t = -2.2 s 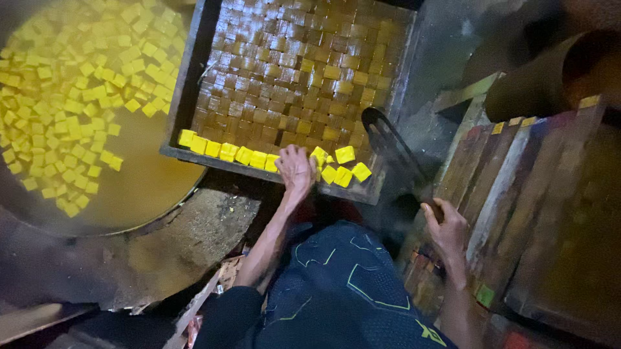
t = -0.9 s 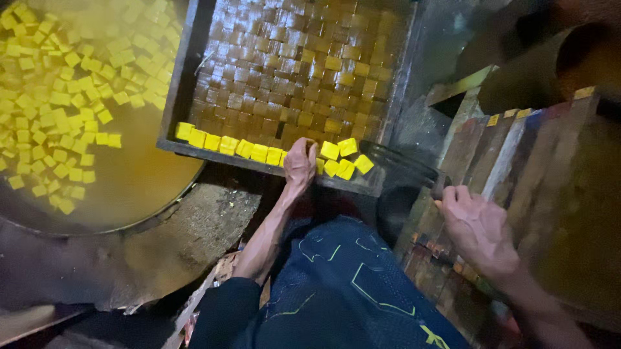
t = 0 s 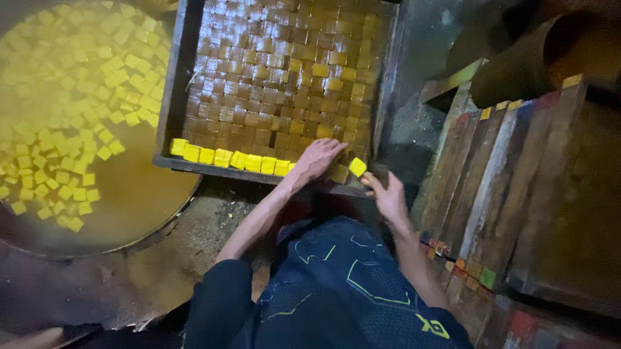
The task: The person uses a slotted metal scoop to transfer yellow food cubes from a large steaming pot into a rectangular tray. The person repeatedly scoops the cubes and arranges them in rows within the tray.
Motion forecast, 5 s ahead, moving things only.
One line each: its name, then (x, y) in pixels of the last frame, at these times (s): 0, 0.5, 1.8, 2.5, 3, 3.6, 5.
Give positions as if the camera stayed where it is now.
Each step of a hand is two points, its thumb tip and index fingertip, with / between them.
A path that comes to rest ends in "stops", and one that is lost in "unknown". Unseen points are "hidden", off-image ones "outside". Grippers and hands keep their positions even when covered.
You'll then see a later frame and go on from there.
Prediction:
slotted metal scoop: (376, 136) (351, 129) (324, 96) (292, 115) (178, 131) (135, 194) (92, 175)
left hand: (334, 155)/(347, 142) (325, 156)/(336, 138) (319, 159)/(310, 150) (286, 147)/(283, 136) (147, 230)/(156, 231) (125, 238)/(109, 241) (126, 238)/(107, 241)
right hand: (370, 178)/(370, 170) (350, 168)/(352, 158) (341, 147)/(345, 134) (331, 156)/(329, 142) (231, 168)/(235, 153) (146, 198)/(156, 193) (123, 191)/(131, 189)

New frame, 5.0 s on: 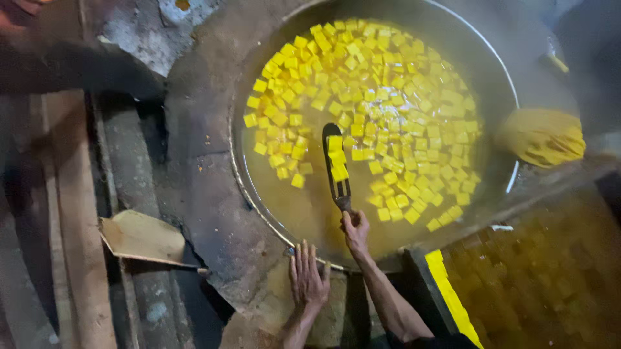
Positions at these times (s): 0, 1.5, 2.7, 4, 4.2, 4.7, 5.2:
slotted metal scoop: (339, 176) (499, 273) (494, 339) (350, 159) (360, 146) (329, 124) (505, 306)
scoopful of yellow cubes: (337, 158) (494, 248) (467, 310) hidden hidden hidden hidden
scoopful of yellow cubes: hidden hidden hidden hidden (348, 122) (321, 93) (490, 269)
left hand: (327, 264)/(309, 244) (370, 274)/(355, 256) (451, 282)/(458, 259) (324, 264)/(307, 248) (324, 263)/(307, 247) (326, 255)/(310, 240) (334, 271)/(321, 256)
right hand: (344, 213)/(346, 213) (509, 333)/(510, 329) outside (352, 170)/(352, 179) (369, 168)/(378, 171) (344, 155)/(343, 160) outside

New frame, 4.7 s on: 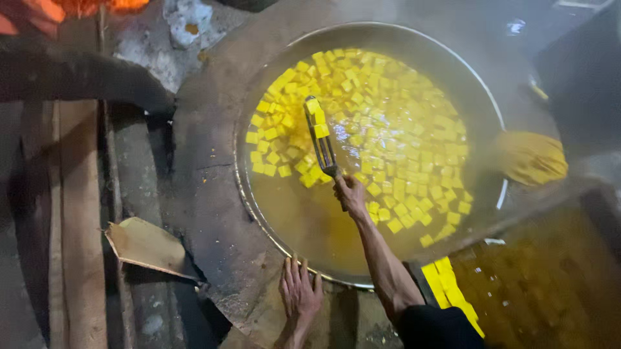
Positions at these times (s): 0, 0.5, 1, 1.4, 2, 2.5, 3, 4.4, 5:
slotted metal scoop: (323, 145) (496, 332) outside outside outside outside (333, 230) (412, 196) (476, 318)
scoopful of yellow cubes: (316, 116) (479, 293) outside outside outside hidden hidden hidden hidden
scoopful of yellow cubes: hidden hidden hidden hidden hidden hidden hidden (412, 185) (460, 307)
left hand: (317, 275)/(301, 259) (325, 292)/(312, 276) (421, 321)/(419, 305) outside outside (345, 297)/(342, 280) (303, 284)/(287, 267) (295, 274)/(283, 260) (345, 299)/(340, 288)
right hand: (337, 176)/(336, 180) outside outside outside outside outside (340, 258)/(339, 269) (428, 257)/(425, 254) outside

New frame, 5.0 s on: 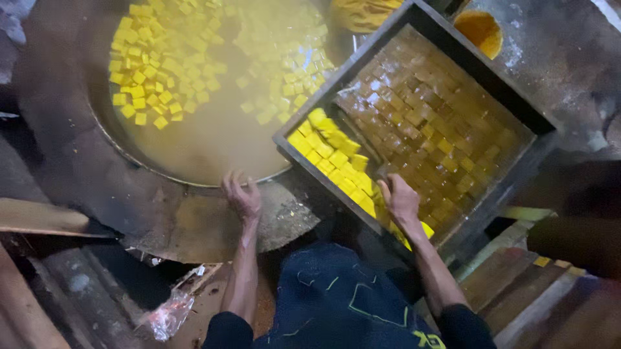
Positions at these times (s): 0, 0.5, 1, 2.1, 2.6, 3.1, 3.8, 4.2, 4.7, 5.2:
slotted metal scoop: (359, 143) (399, 168) (382, 157) (241, 132) (210, 83) (210, 117) (157, 92) (179, 78) (382, 151) (413, 192)
scoopful of yellow cubes: (337, 138) (341, 133) (346, 132) (350, 140) (350, 140) (350, 140) hidden hidden hidden hidden
scoopful of yellow cubes: hidden hidden hidden hidden (197, 64) (222, 121) (156, 86) (180, 74) (376, 145) (379, 188)
left hand: (250, 179)/(240, 172) (329, 147)/(326, 136) (354, 157)/(351, 138) (220, 173)/(201, 166) (210, 176)/(193, 170) (208, 176)/(192, 169) (203, 181)/(187, 174) (200, 180)/(185, 175) (252, 184)/(240, 175) (313, 174)/(305, 162)
right hand: (381, 184)/(391, 178) (412, 213)/(421, 207) (401, 191)/(408, 185) (262, 155)/(269, 166) (226, 103)/(238, 108) (237, 142)/(244, 150) (188, 117)/(195, 122) (206, 109)/(214, 122) (408, 197)/(413, 192) (431, 238)/(443, 232)

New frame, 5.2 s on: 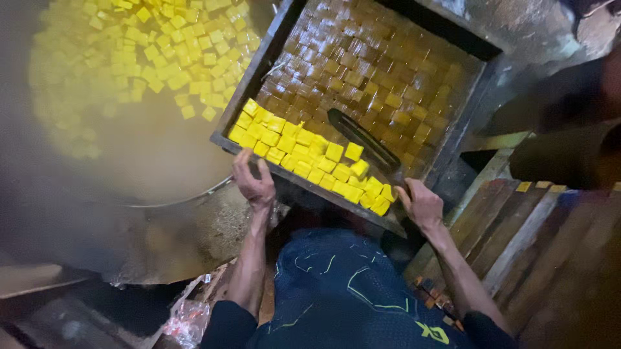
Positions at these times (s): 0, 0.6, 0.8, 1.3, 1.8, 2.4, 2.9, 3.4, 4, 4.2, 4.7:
slotted metal scoop: (371, 148) (416, 190) (405, 172) (388, 124) (158, 140) (195, 128) (149, 59) (304, 117) (428, 173) (430, 173) (446, 192)
scoopful of yellow cubes: hidden hidden hidden hidden hidden hidden (132, 35) (291, 103) (365, 159) (365, 159) (373, 167)
left hand: (262, 159)/(249, 148) (356, 151)/(362, 142) (361, 162)/(363, 142) (334, 189)/(339, 177) (175, 193)/(158, 189) (171, 189)/(158, 186) (173, 186)/(163, 184) (177, 189)/(167, 188) (252, 166)/(247, 157) (300, 163)/(294, 154) (366, 166)/(370, 156)
right hand: (398, 188)/(408, 179) (436, 232)/(446, 224) (427, 218)/(438, 212) (405, 184)/(409, 179) (190, 160)/(201, 169) (195, 135)/(200, 145) (166, 102)/(173, 105) (349, 158)/(352, 152) (454, 218)/(469, 213) (459, 218)/(471, 212) (467, 238)/(483, 238)

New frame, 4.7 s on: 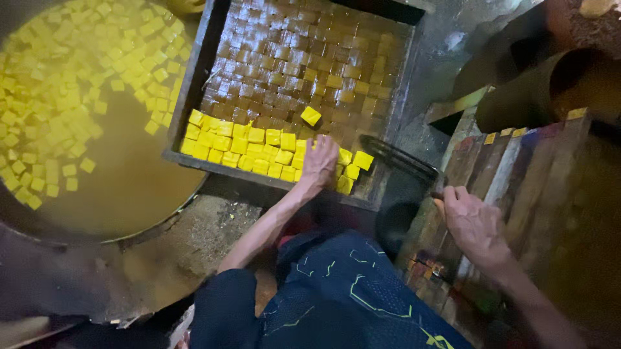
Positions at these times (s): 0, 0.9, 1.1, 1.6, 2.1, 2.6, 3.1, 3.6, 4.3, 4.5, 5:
slotted metal scoop: (406, 162) (411, 193) (410, 195) (442, 185) (427, 133) (148, 147) (138, 165) (70, 103) (246, 91) (277, 115) (262, 126)
yellow food cube: hidden (378, 141) (378, 141) (377, 138) (351, 149) (327, 172) hidden hidden hidden hidden hidden
scoopful of yellow cubes: hidden hidden hidden hidden hidden hidden hidden (53, 85) (226, 73) (263, 106) (221, 124)
left hand: (332, 154)/(334, 144) (343, 155)/(341, 133) (330, 184)/(330, 161) (369, 147)/(379, 131) (356, 162)/(360, 148) (138, 236)/(124, 235) (130, 242)/(110, 245) (141, 239)/(126, 241) (137, 231)/(118, 234) (147, 217)/(128, 216) (186, 177)/(176, 172)
right hand: (434, 203)/(451, 201) (440, 232)/(462, 237) (435, 235)/(457, 239) (468, 230)/(480, 228) (436, 188)/(433, 189) (211, 181)/(214, 179) (150, 178)/(163, 178) (90, 131)/(106, 132) (284, 122)/(290, 118) (311, 144)/(321, 140) (295, 155)/(304, 149)

